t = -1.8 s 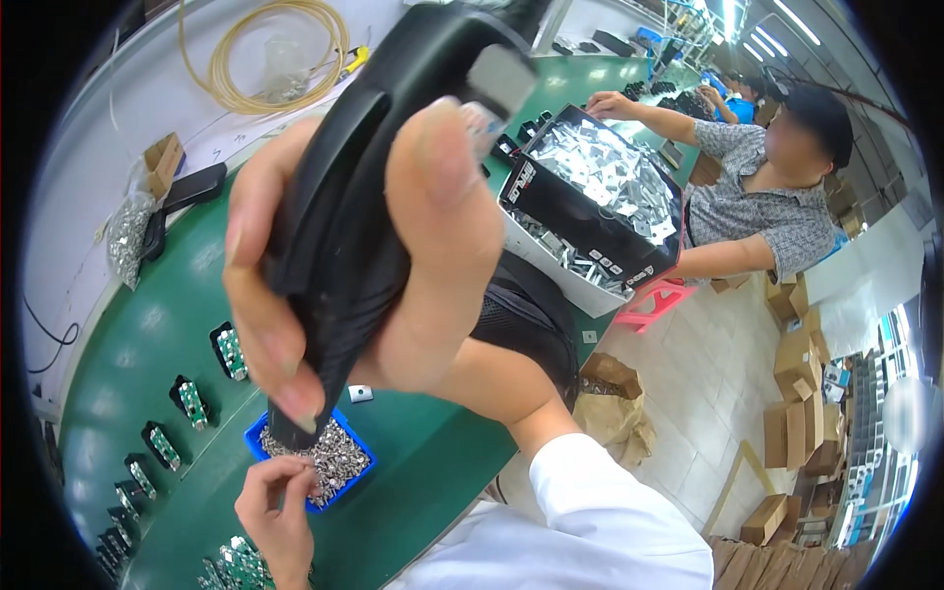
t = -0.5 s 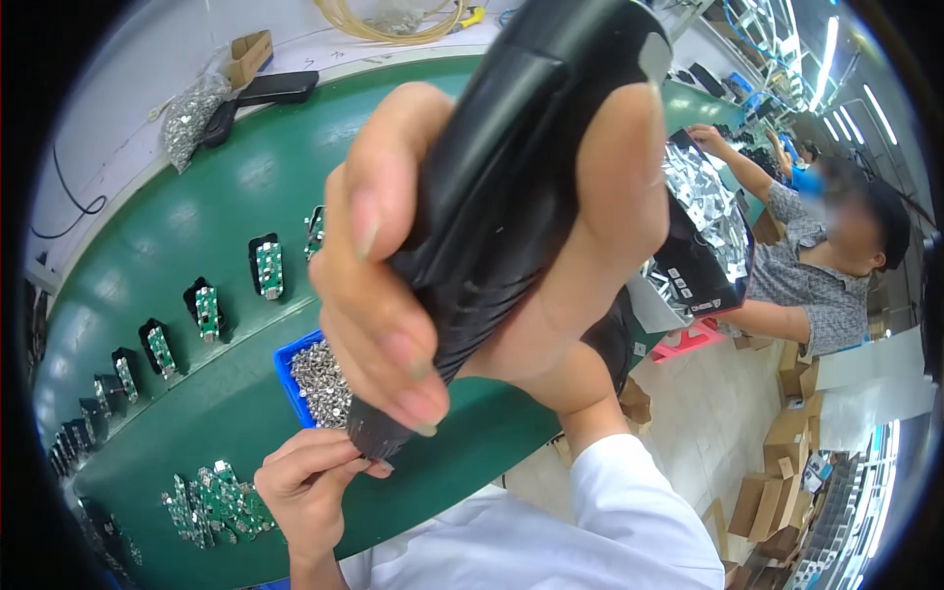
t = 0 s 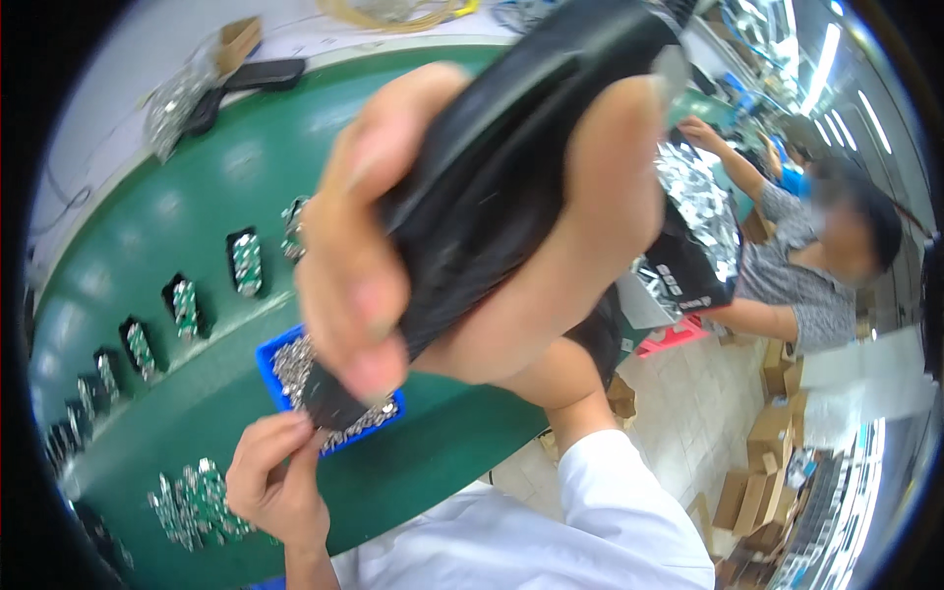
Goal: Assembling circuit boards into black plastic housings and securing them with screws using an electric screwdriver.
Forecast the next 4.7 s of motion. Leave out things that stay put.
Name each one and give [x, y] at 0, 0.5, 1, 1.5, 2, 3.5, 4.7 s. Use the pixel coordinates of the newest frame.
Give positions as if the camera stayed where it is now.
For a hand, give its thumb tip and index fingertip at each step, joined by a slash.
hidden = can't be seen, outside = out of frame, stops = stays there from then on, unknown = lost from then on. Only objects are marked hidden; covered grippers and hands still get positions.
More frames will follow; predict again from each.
black electric screwdriver: [494, 199] [447, 102] [430, 119] [428, 122] [552, 208] [567, 331] [579, 341]
left hand: [320, 441]/[304, 431] [352, 394]/[335, 383] [353, 391]/[343, 389] [351, 379]/[340, 371] [359, 369]/[344, 365] [376, 399]/[373, 383] [428, 425]/[403, 404]
right hand: [587, 74]/[352, 172] [529, 34]/[435, 47] [463, 58]/[422, 86] [466, 68]/[427, 94] [748, 156]/[627, 125] [818, 329]/[672, 279] [799, 330]/[654, 328]

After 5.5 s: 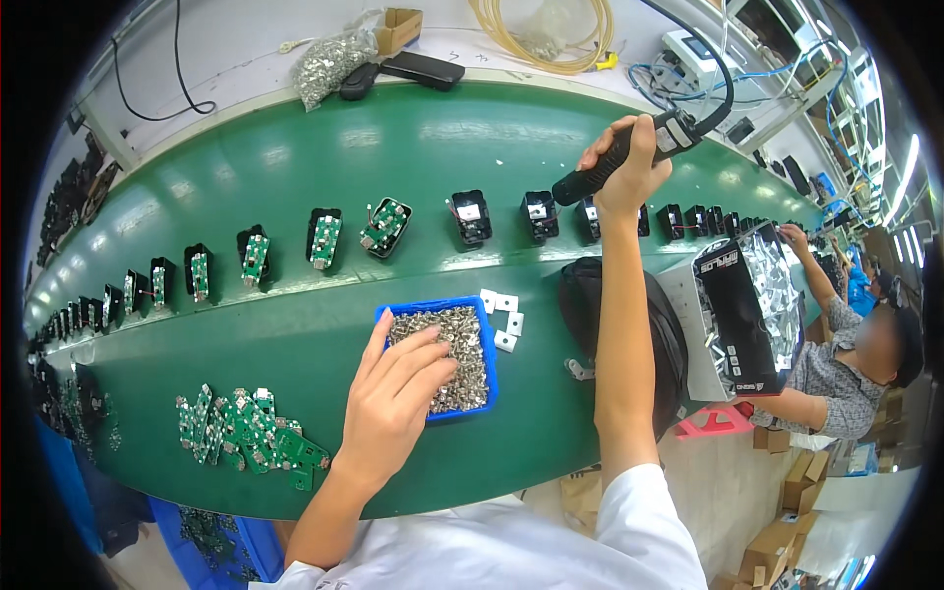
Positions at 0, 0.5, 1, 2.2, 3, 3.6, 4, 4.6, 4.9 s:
black electric screwdriver: [625, 156] [609, 168] [619, 164] [692, 286] [654, 168] [652, 185] [706, 256] [738, 352] [748, 353]
left hand: [444, 378]/[450, 368] [450, 388]/[459, 372] [448, 383]/[456, 363] [484, 403]/[470, 361] [456, 373]/[458, 360] [475, 375]/[478, 358] [482, 386]/[478, 369] [540, 434]/[532, 420] [553, 425]/[547, 408]
right hand: [638, 116]/[617, 127] [626, 131]/[601, 140] [653, 126]/[622, 132] [822, 267]/[734, 259] [675, 128]/[649, 143] [663, 149]/[640, 158] [815, 239]/[756, 219] [865, 355]/[820, 331] [867, 355]/[829, 334]

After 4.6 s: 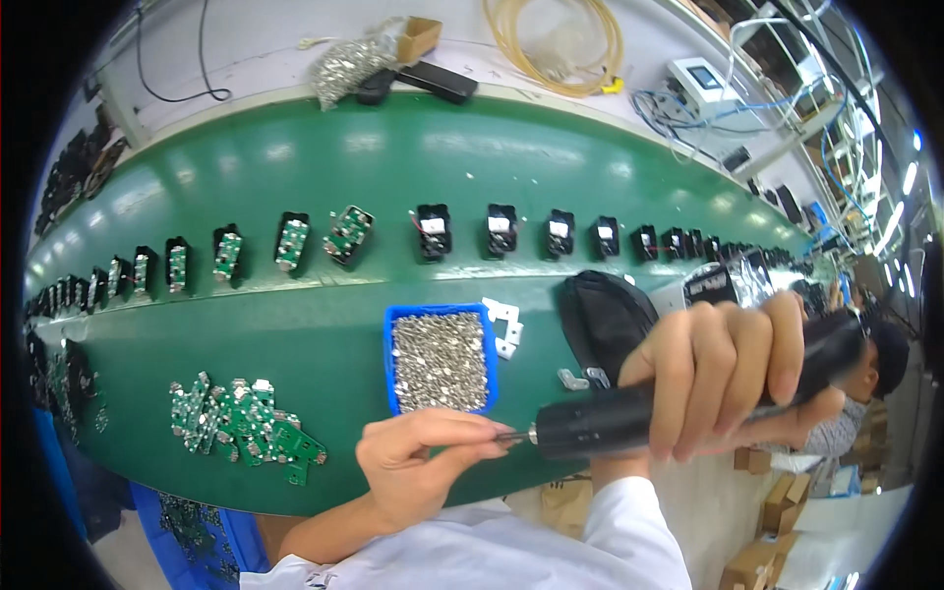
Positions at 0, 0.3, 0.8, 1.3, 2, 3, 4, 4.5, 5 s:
black electric screwdriver: [701, 395] [712, 396] [717, 413] [718, 234] [675, 199] [683, 231] [705, 339] [711, 343] [695, 345]
green circuit board: [301, 445] [301, 445] [301, 445] [301, 445] [301, 445] [301, 445] [301, 445] [301, 445] [328, 424]
small silver screw: hidden hidden hidden hidden hidden [492, 364] [546, 394] [558, 415] [549, 398]
left hand: [499, 454]/[491, 440] [512, 446]/[507, 430] [529, 461]/[526, 441] [478, 382]/[475, 363] [475, 377]/[481, 366] [482, 377]/[493, 365] [534, 416]/[537, 399] [546, 445]/[546, 417] [394, 436]/[368, 396]
right hand: [838, 409]/[790, 382] [840, 408]/[800, 385] [828, 452]/[786, 438] [767, 221]/[724, 204] [697, 165]/[676, 178] [717, 208]/[695, 210] [821, 312]/[792, 287] [825, 328]/[798, 311] [826, 312]/[780, 313]

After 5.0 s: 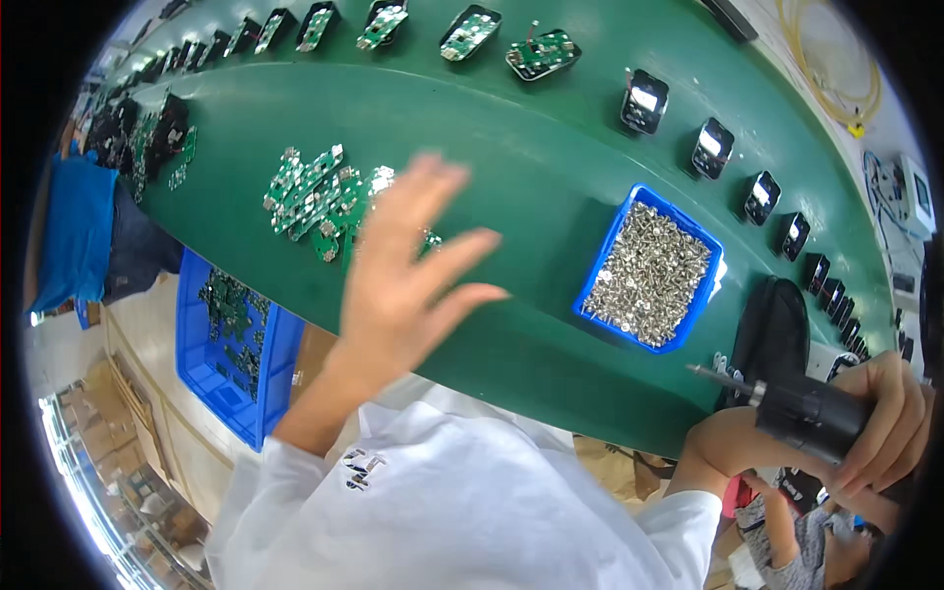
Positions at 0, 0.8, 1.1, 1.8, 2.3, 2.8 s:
green circuit board: [452, 261] [506, 241] [532, 223] [609, 58] [609, 57] [607, 65]
small silver screw: [692, 367] [716, 364] [729, 365] [743, 357] [739, 347] [746, 344]
left hand: [497, 305]/[496, 243] [478, 243]/[499, 233] [529, 242]/[551, 197] [587, 68]/[607, 29] [580, 62]/[608, 33] [568, 70]/[614, 45]

